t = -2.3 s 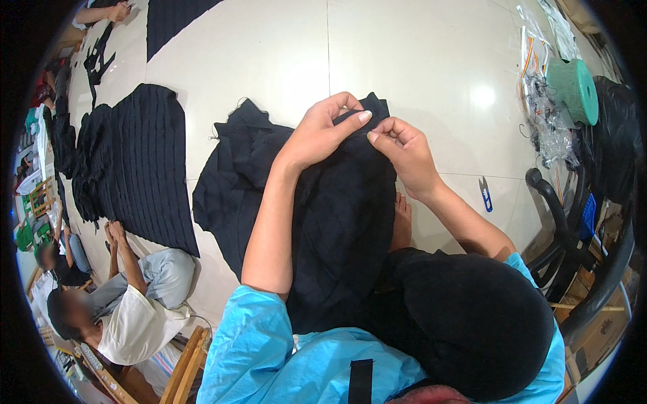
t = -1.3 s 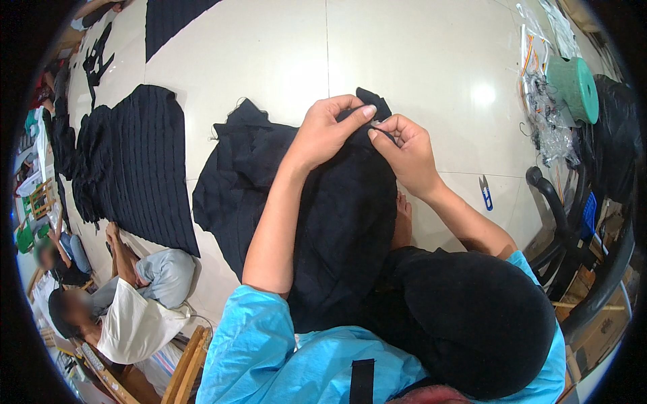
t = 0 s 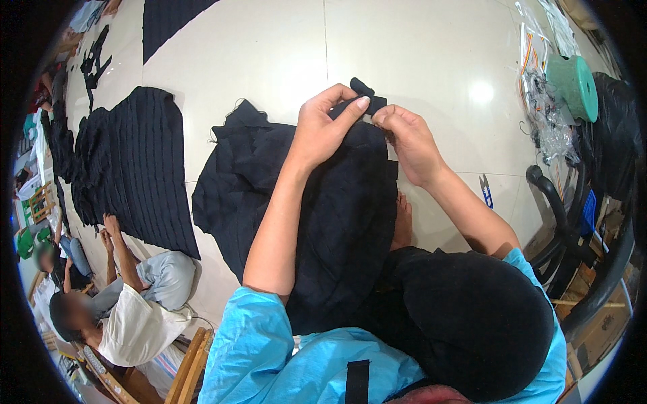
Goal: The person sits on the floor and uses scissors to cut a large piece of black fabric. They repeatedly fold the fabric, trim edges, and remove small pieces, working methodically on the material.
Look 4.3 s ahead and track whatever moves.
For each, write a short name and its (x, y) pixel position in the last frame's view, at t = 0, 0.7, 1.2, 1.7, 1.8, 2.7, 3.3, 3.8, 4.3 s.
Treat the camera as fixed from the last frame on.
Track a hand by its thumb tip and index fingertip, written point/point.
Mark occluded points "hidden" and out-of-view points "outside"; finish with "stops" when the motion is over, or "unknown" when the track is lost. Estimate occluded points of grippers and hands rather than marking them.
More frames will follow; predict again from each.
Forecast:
right hand: (378, 118)/(373, 121) (374, 122)/(369, 124) (376, 125)/(372, 127) (375, 124)/(370, 126) (376, 125)/(370, 127) (386, 118)/(379, 120) (363, 137)/(369, 138) (371, 133)/(376, 137) (376, 123)/(372, 129)

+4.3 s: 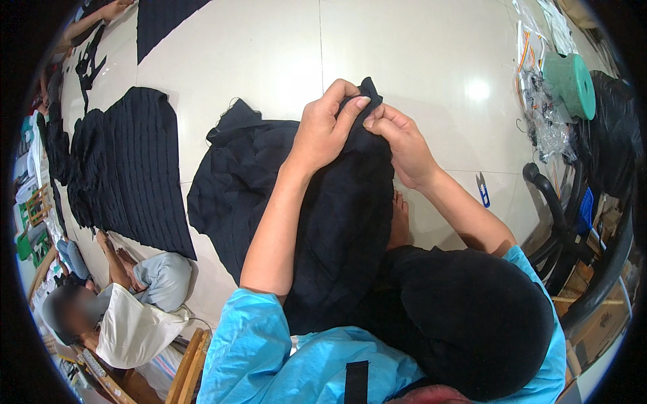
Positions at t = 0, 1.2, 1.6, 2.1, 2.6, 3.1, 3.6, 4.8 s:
left hand: (363, 100)/(355, 103) (366, 101)/(361, 107) (366, 100)/(361, 107) (368, 129)/(363, 120) (368, 118)/(368, 122) (371, 113)/(362, 111) (363, 97)/(354, 103) (369, 104)/(365, 102)
right hand: (371, 122)/(367, 128) (377, 123)/(372, 126) (379, 122)/(371, 124) (389, 111)/(383, 112) (388, 108)/(384, 114) (366, 133)/(372, 137) (374, 134)/(372, 138) (369, 131)/(365, 134)

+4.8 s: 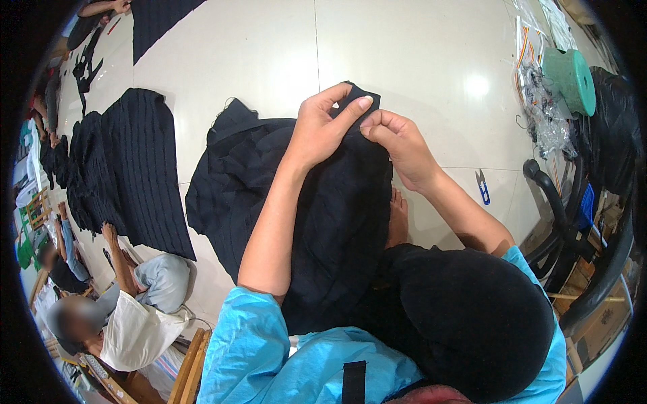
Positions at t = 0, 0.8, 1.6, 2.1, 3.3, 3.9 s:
black fabric piece: (313, 209) (312, 221) (303, 218) stops
left hand: (366, 102)/(362, 100) (365, 138)/(347, 109) (353, 125)/(350, 120) (339, 146)/(339, 134) (335, 141)/(332, 119) (311, 141)/(302, 131)
right hand: (367, 130)/(363, 133) (380, 119)/(375, 122) (371, 111)/(367, 113) (365, 118)/(366, 125) (369, 109)/(371, 114) (365, 116)/(368, 122)

